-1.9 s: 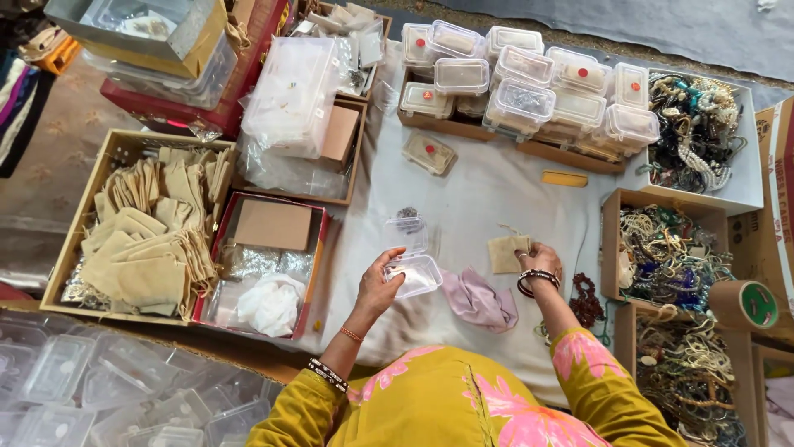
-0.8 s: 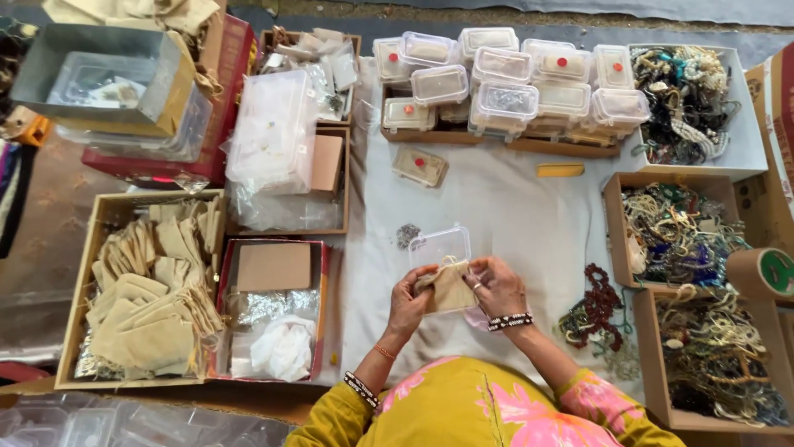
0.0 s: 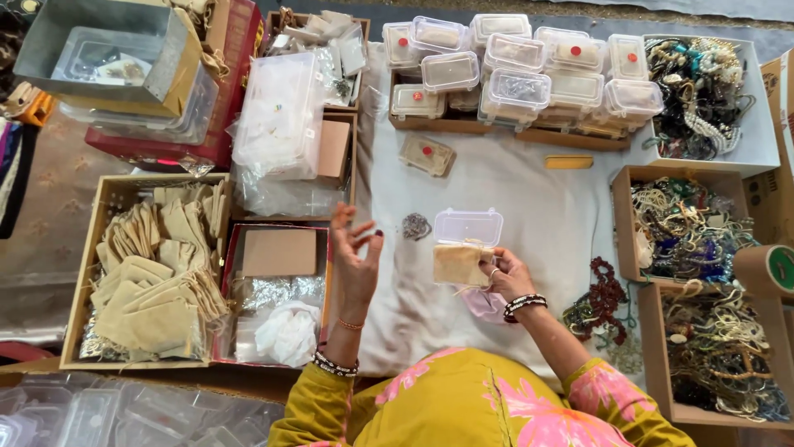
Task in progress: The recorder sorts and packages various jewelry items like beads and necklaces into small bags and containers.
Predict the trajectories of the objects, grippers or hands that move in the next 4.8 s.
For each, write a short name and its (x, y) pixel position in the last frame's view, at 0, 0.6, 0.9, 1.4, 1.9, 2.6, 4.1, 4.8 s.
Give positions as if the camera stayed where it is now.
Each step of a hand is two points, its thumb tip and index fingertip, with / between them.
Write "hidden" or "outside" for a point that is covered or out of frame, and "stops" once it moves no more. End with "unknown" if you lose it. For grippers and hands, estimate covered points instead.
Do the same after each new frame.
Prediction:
clear plastic box with hinged lid: (465, 245) (459, 252) (465, 250) (463, 251) (452, 240) (469, 249) (466, 264) (466, 267)
beige drawstring pouch: (460, 264) (462, 276) (461, 275) (463, 276) (456, 260) (466, 272) (468, 283) (467, 285)
left hand: (378, 234)/(338, 204) (446, 271)/(447, 262) (448, 264)/(449, 259) (449, 261)/(448, 259) (435, 251)/(440, 246) (454, 263)/(455, 258) (447, 265)/(455, 258) (445, 266)/(454, 259)

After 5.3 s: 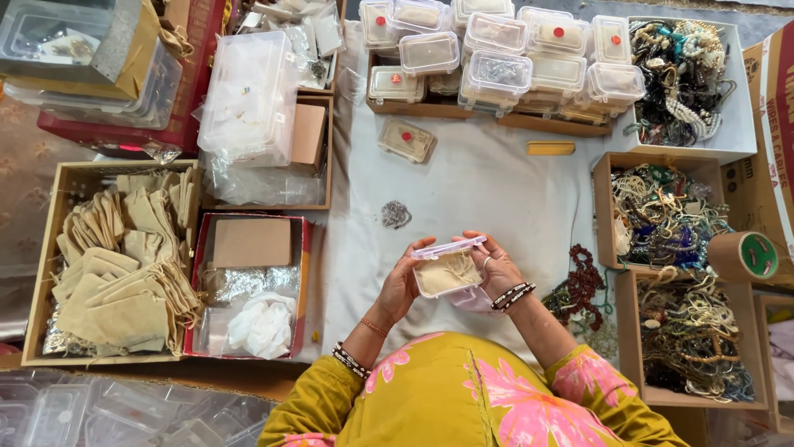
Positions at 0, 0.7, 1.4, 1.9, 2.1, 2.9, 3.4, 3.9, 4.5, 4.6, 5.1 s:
clear plastic box with hinged lid: (447, 268) (446, 261) (436, 252) (458, 246) (453, 250) (454, 253) (457, 254) (447, 271) (449, 252) (451, 246) (401, 124)
beige drawstring pouch: (447, 274) (448, 269) (433, 258) (459, 252) (452, 256) (451, 260) (453, 261) (446, 275) (423, 198) (419, 186) (401, 126)
left hand: (418, 254)/(434, 239) (417, 259)/(428, 244) (404, 239)/(418, 227) (433, 253)/(434, 221) (427, 245)/(430, 220) (422, 244)/(432, 230) (426, 244)/(439, 241) (429, 260)/(440, 248) (401, 247)/(394, 227) (386, 250)/(372, 224) (378, 252)/(369, 230)
right hand: (473, 252)/(466, 233) (486, 239)/(469, 225) (455, 272)/(462, 227) (480, 240)/(475, 225) (477, 245)/(474, 231) (464, 257)/(470, 235) (464, 260)/(468, 238) (460, 262)/(457, 247) (462, 264)/(465, 241) (464, 258)/(466, 235) (420, 177)/(419, 157)

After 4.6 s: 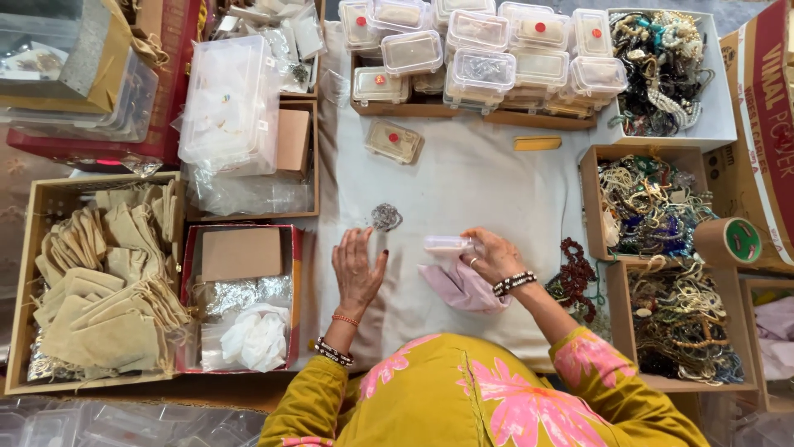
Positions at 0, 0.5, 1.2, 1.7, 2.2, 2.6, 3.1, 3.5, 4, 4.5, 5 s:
clear plastic box with hinged lid: (449, 246) (397, 125) stops
beige drawstring pouch: (417, 187) (398, 127) stops
grey bead necklace: (386, 217) (386, 217) (386, 217) (390, 246) (395, 273) (502, 299) (458, 309) (473, 293) (488, 278) (490, 283) (495, 282)
beige drawstring pouch: hidden hidden hidden hidden hidden hidden hidden hidden hidden (133, 352) (106, 363)
left hand: (384, 253)/(369, 228) (376, 255)/(367, 234) (395, 237)/(386, 211) (399, 237)/(404, 219) (396, 271)/(398, 265) (508, 297)/(512, 282) (423, 282)/(451, 277) (472, 282)/(480, 272) (285, 295)/(285, 285) (187, 348)/(173, 346) (118, 358)/(120, 360)
right hand: (464, 258)/(465, 235) (416, 178)/(415, 158) (469, 306)/(471, 277) (474, 302)/(477, 277) (482, 298)/(483, 269) (496, 255)/(475, 266) (458, 305)/(448, 295) (474, 255)/(456, 273) (480, 254)/(473, 264) (484, 259)/(477, 267) (488, 258)/(481, 266)

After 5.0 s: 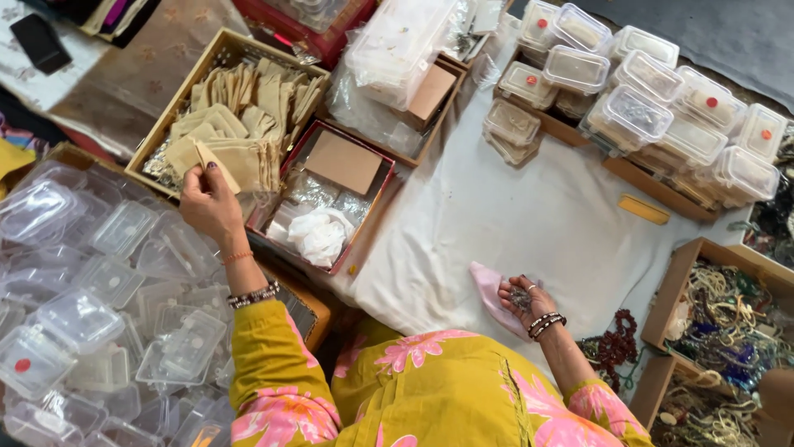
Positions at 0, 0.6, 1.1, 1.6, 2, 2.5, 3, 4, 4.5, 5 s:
grey bead necklace: (520, 298) (517, 299) (517, 300) (508, 277) (495, 268) (487, 256) hidden hidden hidden hidden
beige drawstring pouch: (202, 163) (452, 218) (453, 221) (466, 238) (464, 234) (462, 233) (477, 236) (509, 260) (496, 268) (485, 269)
left hand: (213, 164)/(211, 168) (457, 253)/(455, 249) (448, 253)/(449, 245) (475, 260)/(476, 257) (480, 267)/(482, 254) (480, 260)/(488, 240) (473, 250)/(488, 231) (408, 185)/(411, 173) (488, 266)/(495, 268) (462, 250)/(480, 250)
right hand: (524, 277)/(513, 281) (521, 275)/(512, 279) (522, 276)/(512, 281) (516, 257)/(504, 258) (501, 248)/(492, 247) (501, 245)/(492, 239) (518, 256)/(515, 241) (525, 259)/(519, 253) (513, 272)/(509, 260) (489, 293)/(492, 267)

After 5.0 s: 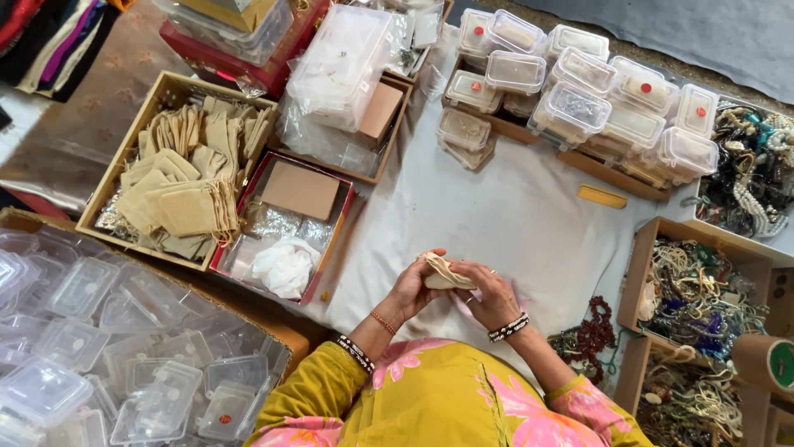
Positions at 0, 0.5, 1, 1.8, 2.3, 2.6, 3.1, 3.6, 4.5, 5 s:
beige drawstring pouch: (447, 272) (465, 268) (448, 256) (448, 258) (436, 218) stops
left hand: (426, 256)/(444, 252) (452, 264)/(452, 257) (434, 253)/(436, 232) (440, 255)/(437, 250) (405, 247)/(398, 237) (412, 288)/(408, 261) (408, 295)/(401, 271) (409, 294)/(400, 272) (389, 277)/(385, 259) (236, 223)/(228, 211)
right hand: (455, 295)/(453, 269) (478, 264)/(472, 256) (481, 288)/(487, 269) (476, 295)/(482, 274) (477, 296)/(483, 275) (461, 313)/(462, 281) (482, 325)/(477, 300) (486, 320)/(477, 298) (489, 321)/(484, 298) (494, 324)/(490, 301)

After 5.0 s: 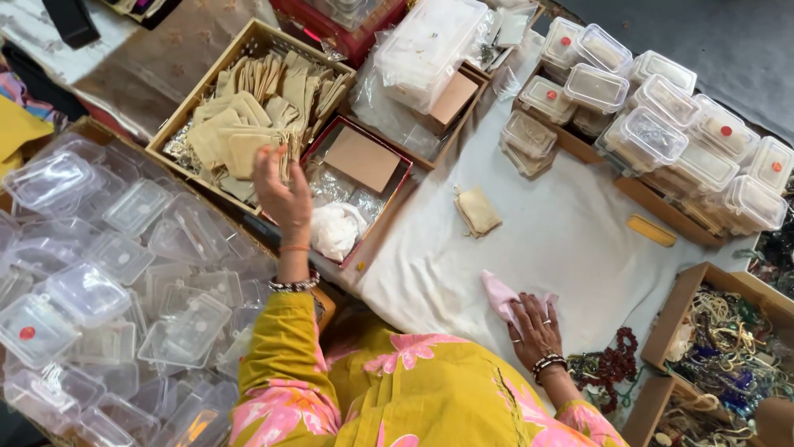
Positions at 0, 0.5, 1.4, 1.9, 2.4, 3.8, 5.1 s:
beige drawstring pouch: (251, 151) (250, 146) (261, 136) (444, 233) (446, 235) (471, 259) (475, 262)
dark red bead necklace: (615, 361) (615, 361) (615, 361) (615, 361) (615, 361) (627, 379) (628, 286)
left hand: (293, 163)/(289, 150) (288, 147)/(266, 134) (266, 117)/(266, 127) (446, 285)/(452, 262) (441, 267)/(448, 241) (448, 280)/(456, 275) (505, 296)/(507, 300)
right hand: (513, 325)/(514, 301) (514, 325)/(515, 301) (514, 322)/(516, 299) (511, 323)/(514, 300) (512, 323)/(516, 300) (620, 374)/(621, 362) (693, 283)/(714, 270)

